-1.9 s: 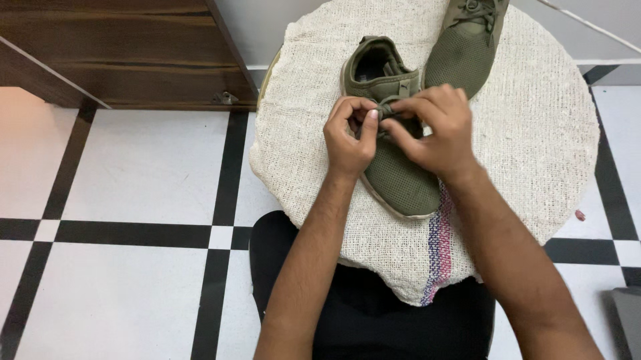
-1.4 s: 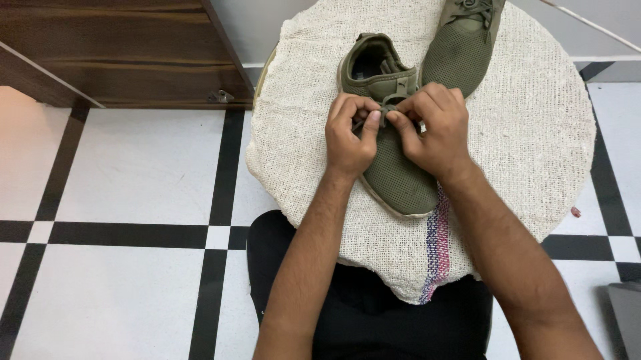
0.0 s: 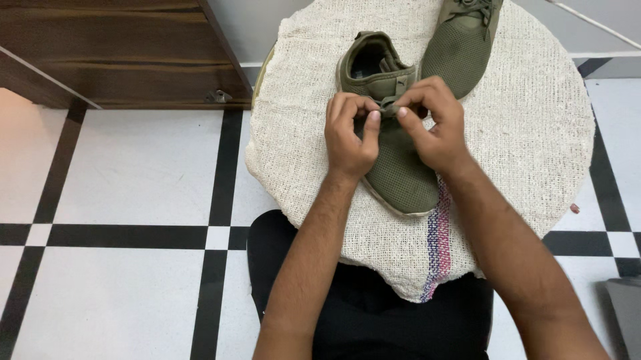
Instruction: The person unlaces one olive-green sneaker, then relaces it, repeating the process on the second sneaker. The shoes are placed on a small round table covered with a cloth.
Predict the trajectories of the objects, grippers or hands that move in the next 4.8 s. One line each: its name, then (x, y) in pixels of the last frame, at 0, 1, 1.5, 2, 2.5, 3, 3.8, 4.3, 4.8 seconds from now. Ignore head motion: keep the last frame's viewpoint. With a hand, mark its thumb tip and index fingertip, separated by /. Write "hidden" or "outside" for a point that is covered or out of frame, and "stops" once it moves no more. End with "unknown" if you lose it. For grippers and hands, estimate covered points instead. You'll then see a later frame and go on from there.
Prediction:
right hand: (400, 111)/(400, 105) (405, 99)/(405, 95) (405, 105)/(405, 96) (422, 117)/(425, 116) (395, 110)/(405, 104) (413, 128)/(423, 130) (429, 99)/(423, 89) (432, 118)/(397, 98) (421, 94)/(423, 96)

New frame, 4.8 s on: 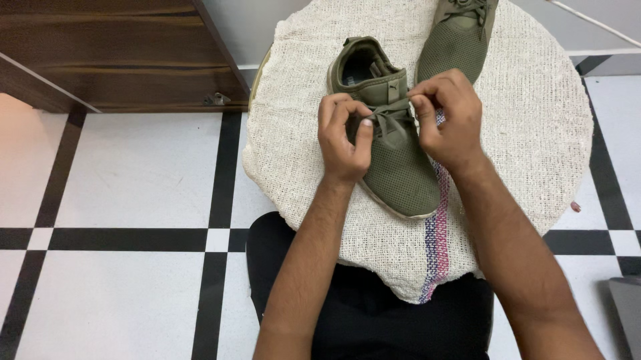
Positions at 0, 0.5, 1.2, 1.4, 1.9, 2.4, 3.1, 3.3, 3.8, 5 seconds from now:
olive-green shoelace: (389, 112) (389, 117) (378, 113) (377, 111) (380, 112) (383, 112) (400, 109) (395, 110) (401, 103) (402, 106)
left hand: (366, 123)/(365, 114) (366, 120)/(366, 112) (350, 103)/(352, 97) (330, 111)/(352, 100) (317, 119)/(337, 106) (300, 112)/(280, 105) (398, 122)/(407, 110) (388, 120)/(390, 104) (386, 119)/(385, 102) (385, 122)/(393, 92)
right hand: (417, 94)/(419, 96) (455, 76)/(436, 83) (402, 104)/(410, 99) (413, 100)/(422, 95) (459, 84)/(462, 63) (562, 48)/(549, 47) (419, 86)/(420, 78) (401, 102)/(406, 81) (441, 71)/(435, 77) (412, 96)/(410, 82)

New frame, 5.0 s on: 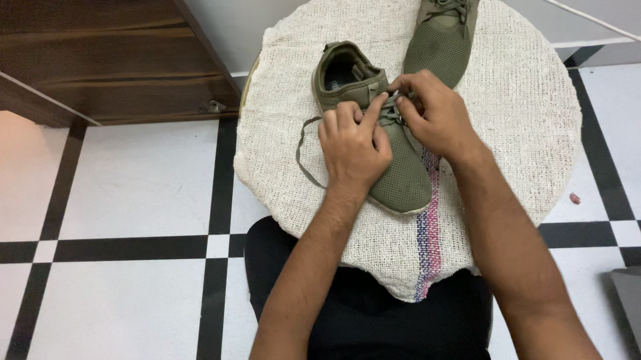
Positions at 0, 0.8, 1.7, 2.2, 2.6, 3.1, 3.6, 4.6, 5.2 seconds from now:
olive-green shoelace: (390, 109) (377, 114) (366, 113) (369, 116) (374, 117) (370, 116) (369, 119) (382, 108) (385, 113)
left hand: (373, 126)/(379, 96) (401, 138)/(398, 113) (295, 128)/(291, 112) (394, 135)/(384, 112) (367, 116)/(361, 111) (354, 110)/(352, 106) (352, 113)/(349, 109) (364, 117)/(356, 99) (351, 127)/(356, 98)
right hand: (398, 99)/(396, 86) (396, 118)/(395, 119) (455, 69)/(452, 53) (392, 118)/(379, 106) (392, 105)/(384, 92) (384, 104)/(384, 93) (381, 109)/(382, 101) (398, 94)/(400, 92) (447, 69)/(446, 59)

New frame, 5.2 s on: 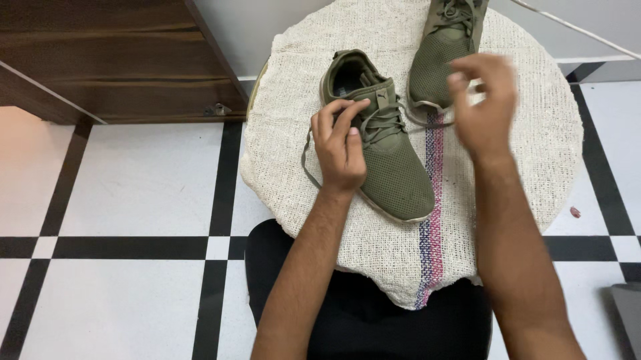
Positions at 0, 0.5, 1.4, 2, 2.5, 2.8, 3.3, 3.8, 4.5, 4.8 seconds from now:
olive-green sneaker: (378, 140) (378, 140) (377, 139) (377, 139) (381, 134) (389, 130) (391, 131) stops
olive-green shoelace: (391, 119) (392, 110) (383, 114) (383, 112) (383, 113) (392, 108) (394, 112) (402, 107) (409, 104) (409, 103)
left hand: (357, 131)/(364, 103) (346, 124)/(354, 101) (335, 116)/(339, 105) (332, 113)/(343, 121) (346, 83)/(353, 77) (352, 66)/(361, 68) (361, 80)/(364, 63) (414, 106)/(385, 60) (400, 101)/(369, 57) (398, 101)/(369, 58)
right hand: (453, 77)/(453, 68) (458, 78)/(457, 78) (459, 85)/(465, 95) (492, 55)/(474, 64) (429, 82)/(422, 61) (462, 67)/(456, 43) (475, 71)/(489, 41) (441, 74)/(436, 45) (428, 93)/(430, 79) (424, 95)/(427, 86)

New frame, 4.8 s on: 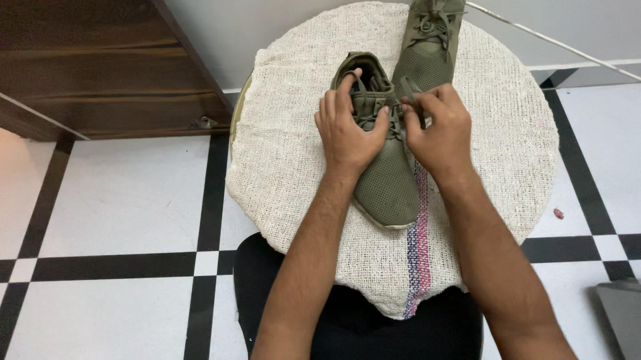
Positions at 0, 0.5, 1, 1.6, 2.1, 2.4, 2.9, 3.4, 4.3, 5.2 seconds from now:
olive-green shoelace: (393, 115) (393, 115) (392, 116) (387, 121) (380, 121) stops
left hand: (382, 113)/(352, 73) (383, 111)/(353, 74) (381, 115)/(353, 72) (364, 102)/(355, 88) (325, 107)/(309, 100) (333, 105)/(332, 91) (347, 118)/(342, 108) (345, 120)/(344, 110) (330, 117)/(332, 111) (357, 119)/(359, 122)
right hand: (407, 107)/(409, 99) (403, 108)/(408, 103) (401, 109)/(412, 112) (448, 82)/(444, 97) (468, 83)/(508, 62) (402, 104)/(404, 97) (411, 99)/(414, 107) (404, 110)/(407, 128) (417, 105)/(425, 123) (405, 117)/(407, 121)

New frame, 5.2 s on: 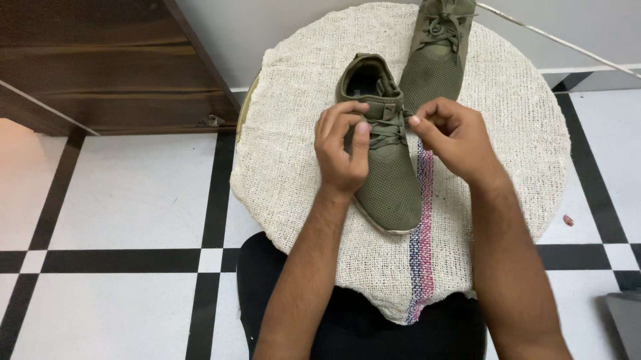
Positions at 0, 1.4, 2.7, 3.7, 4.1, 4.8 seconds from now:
left hand: (364, 124)/(365, 126) (383, 127)/(387, 118) (388, 127)/(389, 124) (383, 122)/(380, 127) (368, 116)/(375, 127) (356, 115)/(357, 113)
right hand: (412, 122)/(414, 126) (422, 114)/(410, 121) (401, 125)/(391, 112) (396, 121)/(393, 118) (385, 142)/(381, 121) (413, 113)/(413, 112)

